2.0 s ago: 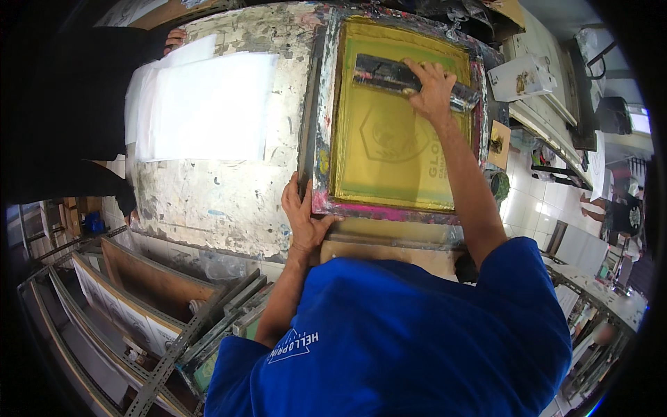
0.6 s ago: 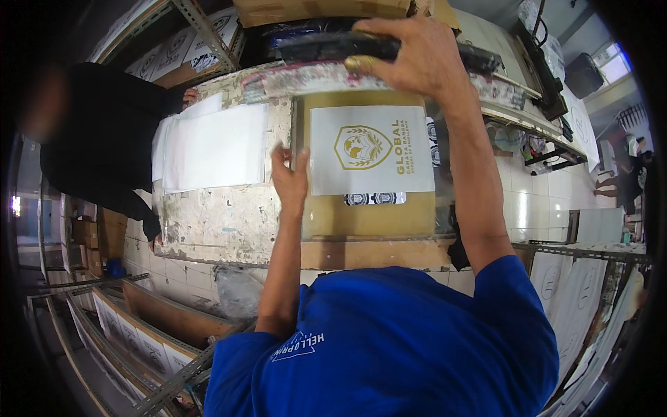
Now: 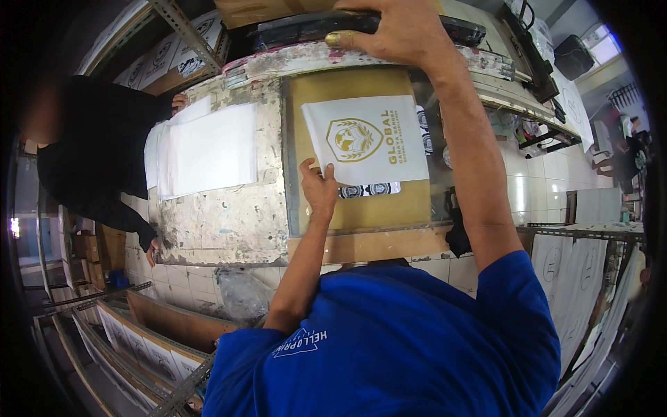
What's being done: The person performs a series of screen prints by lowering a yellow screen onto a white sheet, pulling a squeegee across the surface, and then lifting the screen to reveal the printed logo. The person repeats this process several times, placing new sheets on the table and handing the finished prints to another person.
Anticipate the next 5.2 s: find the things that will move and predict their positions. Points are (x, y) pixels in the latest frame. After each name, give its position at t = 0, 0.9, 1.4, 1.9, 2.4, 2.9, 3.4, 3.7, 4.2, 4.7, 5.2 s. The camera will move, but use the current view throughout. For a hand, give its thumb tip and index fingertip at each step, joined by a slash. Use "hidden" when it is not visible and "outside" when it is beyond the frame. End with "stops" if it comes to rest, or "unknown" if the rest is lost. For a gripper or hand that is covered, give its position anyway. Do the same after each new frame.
black squeegee: (370, 25) (340, 24) (361, 20) (357, 18) (348, 20) (356, 18) (351, 21) (318, 28) (364, 36) (374, 154) (370, 157)
yellow mesh printing screen frame: (370, 57) (346, 51) (346, 49) (338, 47) (340, 51) (354, 46) (355, 48) (354, 50) (355, 66) (358, 119) (360, 125)
white sheet: (365, 141) (234, 173) (127, 268) (127, 268) (127, 268) hidden hidden hidden hidden hidden hidden
white sheet: (211, 149) (211, 149) (211, 149) (200, 154) (294, 154) (354, 131) (361, 141) stops
left hand: (330, 167)/(315, 161) (201, 211)/(185, 216) (247, 173)/(235, 163) (234, 172)/(228, 168) (313, 172)/(306, 154) (377, 157)/(379, 137) (385, 167)/(387, 147) (384, 169)/(387, 148) (355, 145)/(325, 116) (323, 211)/(290, 185) (326, 215)/(299, 196)
right hand: (336, 39)/(345, 7) (350, 43)/(357, 8) (344, 45)/(347, 5) (338, 44)/(343, 3) (342, 35)/(344, 7) (339, 34)/(346, 8) (342, 30)/(346, 9) (342, 31)/(344, 9) (346, 56)/(349, 29) (363, 160)/(357, 143) (366, 169)/(353, 144)

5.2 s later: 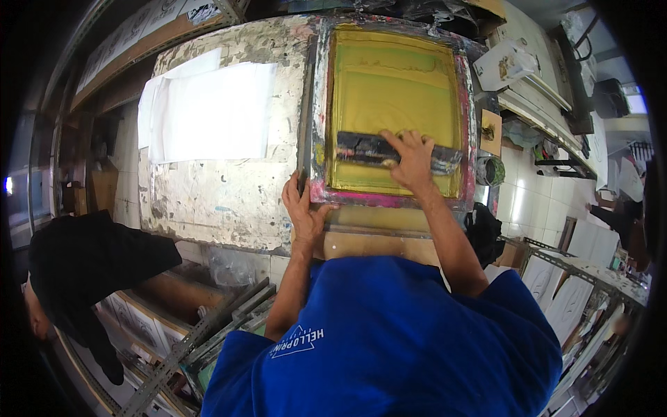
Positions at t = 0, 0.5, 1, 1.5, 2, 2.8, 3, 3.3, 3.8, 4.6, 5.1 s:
black squeegee: (399, 152) (401, 64) (406, 92) (428, 160) (482, 15) outside outside outside outside outside outside
yellow mesh printing screen frame: (394, 113) (392, 113) (395, 114) (416, 101) (462, 48) (453, 36) (458, 30) (459, 28) (427, 5) (406, 7) (405, 5)
white sheet: (401, 136) (401, 136) (401, 136) (401, 136) (391, 130) (390, 130) (390, 129) (399, 125) (256, 110) (183, 157) (206, 165)
left hand: (337, 206)/(311, 180) (338, 208)/(310, 181) (334, 207)/(308, 182) (326, 172)/(284, 143) (330, 160)/(311, 154) (327, 160)/(317, 162) (331, 157)/(319, 150) (334, 130)/(326, 120) (190, 153)/(185, 149) (175, 175)/(159, 178) (248, 127)/(237, 114)
right hand: (392, 163)/(384, 133) (392, 72)/(388, 45) (395, 96)/(386, 78) (402, 183)/(415, 138) (447, 20)/outside (441, 2)/outside (442, 4)/outside (446, 4)/outside (458, 6)/outside (471, 8)/outside (469, 15)/outside

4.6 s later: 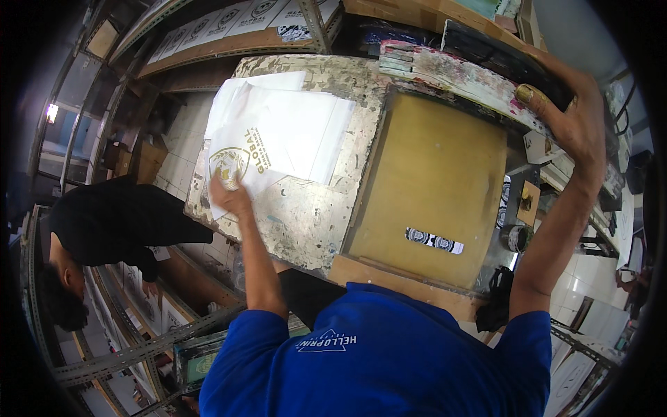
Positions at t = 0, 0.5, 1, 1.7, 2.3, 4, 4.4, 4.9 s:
black squeegee: (508, 65) (507, 60) (508, 59) (509, 60) (509, 59) (548, 75) stops
yellow mesh printing screen frame: (479, 85) (479, 84) (478, 81) (478, 82) (470, 83) (491, 99) stops
white sheet: (246, 162) (266, 176) stops
white sheet: (299, 133) (303, 129) (294, 123) (320, 128) (319, 133) (300, 133) (294, 138) (399, 172)
left hand: (236, 175)/(220, 173) (315, 153)/(307, 139) (305, 137)/(306, 138) (349, 167)/(339, 158) (348, 166)/(343, 161) (350, 162)/(353, 161) (356, 140)/(354, 143) (413, 196)/(412, 179)
right hand: (527, 94)/(528, 51) (525, 99)/(532, 54) (525, 97)/(531, 52) (526, 99)/(530, 55) (533, 93)/(533, 51) (542, 81)/(543, 55) (544, 82)/(543, 57) unknown

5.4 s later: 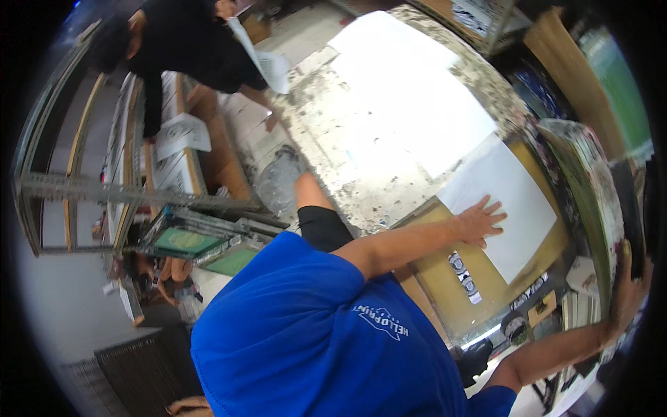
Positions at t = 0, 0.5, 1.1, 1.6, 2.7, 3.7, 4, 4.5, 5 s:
black squeegee: (628, 229) (632, 262) (632, 261) (631, 260) hidden hidden hidden (529, 287) (556, 202)
yellow mesh printing screen frame: (592, 214) (610, 231) (610, 234) (607, 227) (605, 233) (601, 234) (602, 237) (548, 245) (513, 233)
white sheet: (498, 206) (508, 220) (502, 238) (502, 239) (502, 236) (498, 241) stops
left hand: (483, 248)/(500, 231) (486, 257)/(505, 243) (474, 273)/(495, 263) (467, 190)/(480, 185) (478, 256)/(498, 237) (466, 266)/(490, 248) (478, 262)/(500, 240) (468, 244)/(462, 190) (423, 257)/(426, 208)
right hand: (626, 250)/(642, 237) (621, 236)/(638, 215) (614, 233)/(636, 216) (619, 230)/(633, 215) (620, 226)/(635, 213) (616, 226)/(633, 216) (611, 232)/(630, 219) (516, 290)/(539, 274) (555, 206)/(559, 189)

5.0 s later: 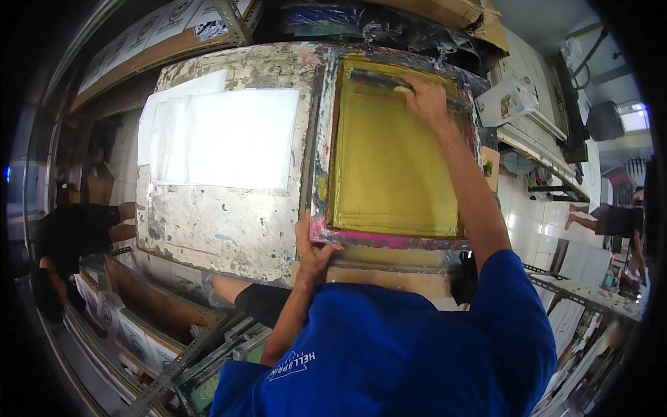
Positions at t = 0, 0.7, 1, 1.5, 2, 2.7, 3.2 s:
black squeegee: (409, 89) (407, 164) (407, 222) (399, 208) (408, 108) (413, 179) (463, 155)
yellow mesh printing screen frame: (398, 151) (398, 149) (398, 149) (396, 147) (395, 149) (403, 152) (452, 138)
left hand: (346, 247)/(309, 212) (346, 245)/(309, 210) (345, 241)/(310, 209) (342, 238)/(314, 208) (341, 243)/(314, 212) (340, 243)/(304, 215) (324, 179)/(260, 140)
right hand: (411, 92)/(401, 76) (406, 171)/(393, 155) (406, 225)/(396, 207) (391, 217)/(385, 188) (400, 120)/(397, 90) (405, 181)/(393, 161) (436, 184)/(458, 113)

